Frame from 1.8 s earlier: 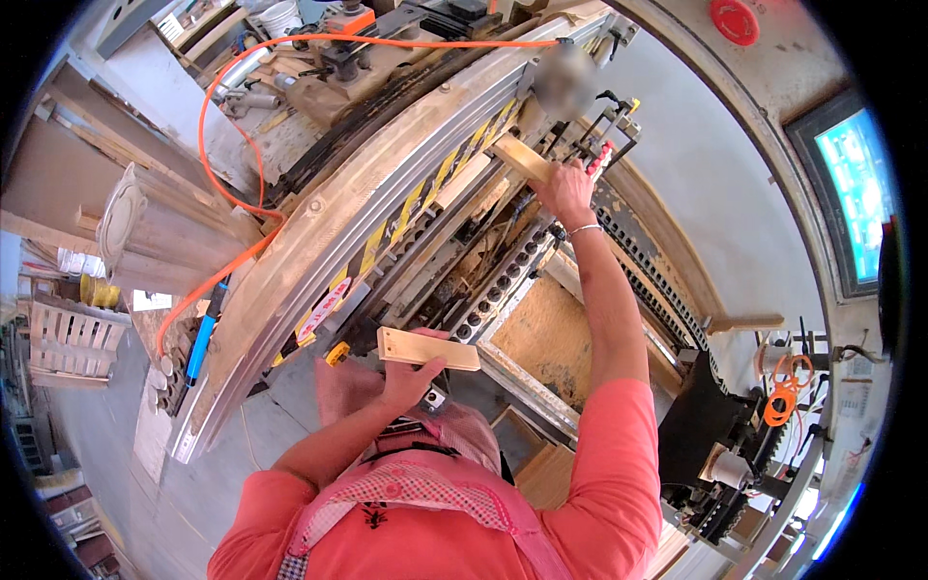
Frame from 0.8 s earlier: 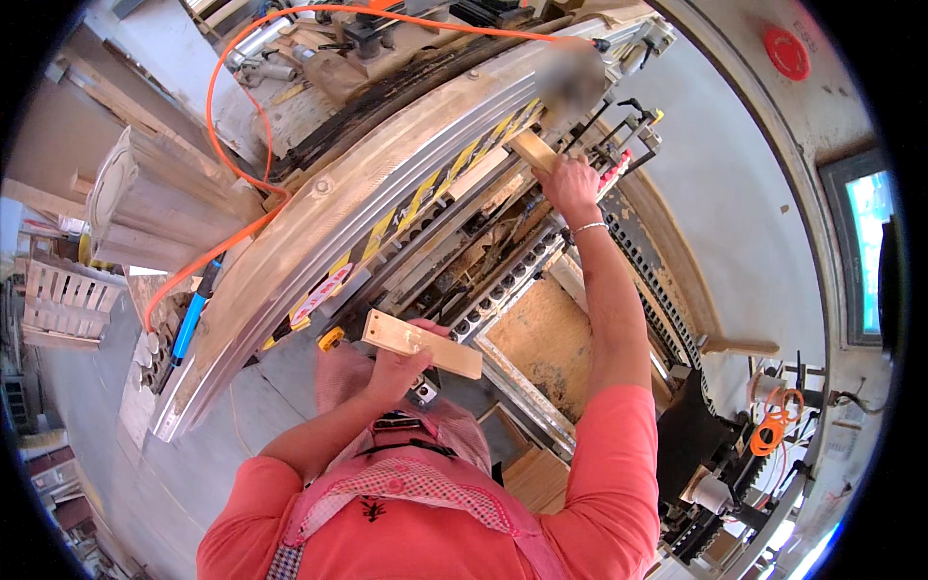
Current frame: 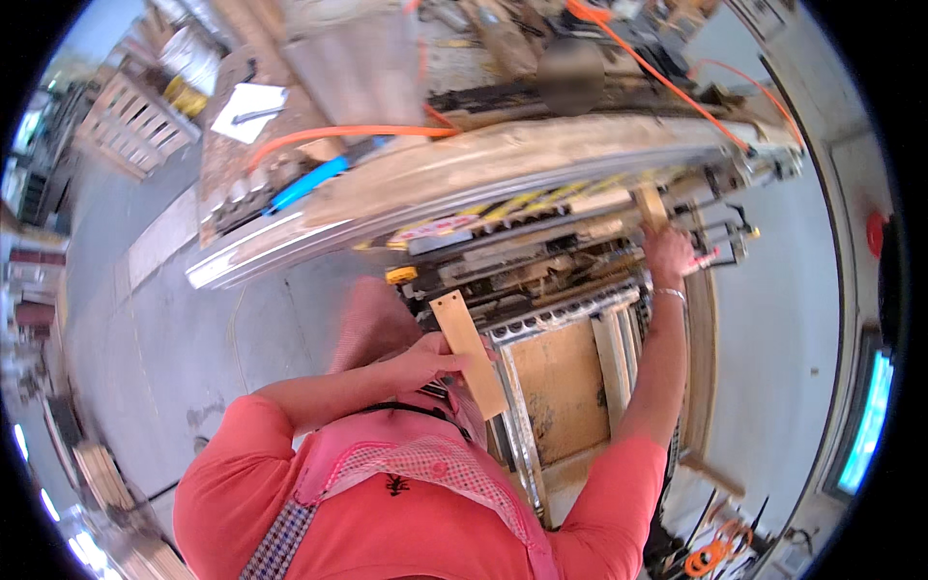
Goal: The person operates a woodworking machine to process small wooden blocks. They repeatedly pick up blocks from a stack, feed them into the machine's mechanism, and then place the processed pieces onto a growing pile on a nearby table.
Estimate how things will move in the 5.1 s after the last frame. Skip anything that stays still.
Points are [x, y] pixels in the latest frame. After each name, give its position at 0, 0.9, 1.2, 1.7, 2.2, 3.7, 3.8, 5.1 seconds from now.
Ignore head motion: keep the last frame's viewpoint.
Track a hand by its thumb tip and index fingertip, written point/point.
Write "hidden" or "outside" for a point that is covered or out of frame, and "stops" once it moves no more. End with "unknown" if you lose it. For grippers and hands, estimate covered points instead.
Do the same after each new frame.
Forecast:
small drilled wooden block: [468, 354] [282, 210] [305, 197] [313, 198] [314, 199] hidden hidden hidden
small pale wooden block: [652, 212] [670, 256] hidden hidden hidden [644, 216] [643, 216] [635, 212]
left hand: [470, 360]/[485, 345] [276, 210]/[279, 202] [296, 196]/[300, 191] [301, 191]/[303, 188] [304, 167]/[308, 169] [425, 329]/[429, 311] [433, 331]/[437, 312] [455, 342]/[465, 316]
right hand: [644, 225]/[666, 232] [626, 307]/[644, 300] [610, 369]/[625, 364] [593, 399]/[607, 393] [582, 427]/[596, 424] [643, 244]/[657, 242] [642, 244]/[655, 242] [633, 231]/[649, 233]

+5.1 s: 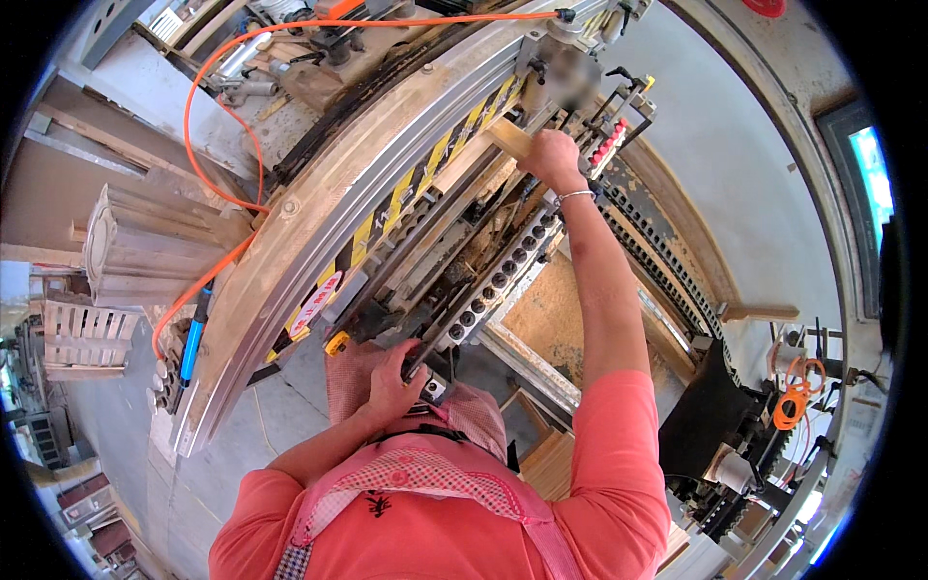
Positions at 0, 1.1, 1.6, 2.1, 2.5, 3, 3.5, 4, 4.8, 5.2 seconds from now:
small pale wooden block: hidden hidden hidden hidden hidden [546, 579] [547, 575] [565, 561] [538, 143] [547, 140]
left hand: [422, 369]/[415, 342] [421, 370]/[414, 343] [421, 369]/[415, 342] [415, 362]/[413, 331] [416, 341]/[423, 312] [416, 331]/[425, 302] [416, 331]/[424, 303] [418, 341]/[427, 314] [415, 371]/[408, 340] [428, 363]/[421, 330]
right hand: [523, 164]/[540, 154] [520, 164]/[537, 154] [522, 163]/[534, 152] [512, 159]/[538, 142] [524, 483]/[533, 484] [524, 579]/outside [522, 577]/outside [546, 569]/[564, 577] [550, 174]/[565, 163] [557, 182]/[571, 164]

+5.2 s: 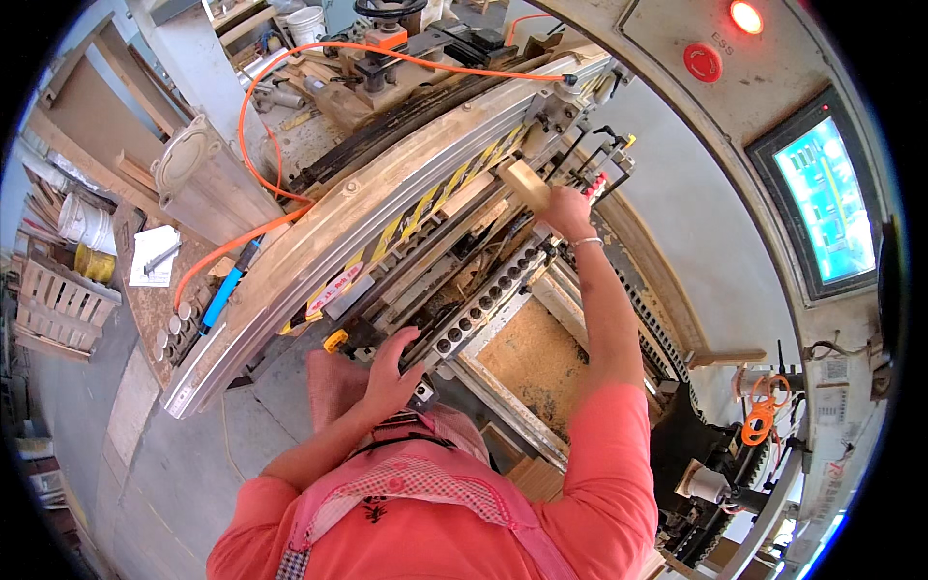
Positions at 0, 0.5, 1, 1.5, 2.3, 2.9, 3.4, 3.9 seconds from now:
small pale wooden block: [522, 188] [459, 318] [414, 348] [409, 358] stops
small pale wooden block: [534, 183] [484, 320] [533, 201] [516, 189] [510, 184] stops
left hand: [418, 366]/[414, 334] [477, 340]/[479, 317] [424, 354]/[425, 341] [416, 369]/[415, 349] [412, 374]/[409, 348] stops
right hand: [540, 219]/[553, 204] [483, 366]/[490, 337] [539, 236]/[556, 219] [519, 211]/[535, 195] [520, 209]/[535, 200] [511, 201]/[531, 195] stops

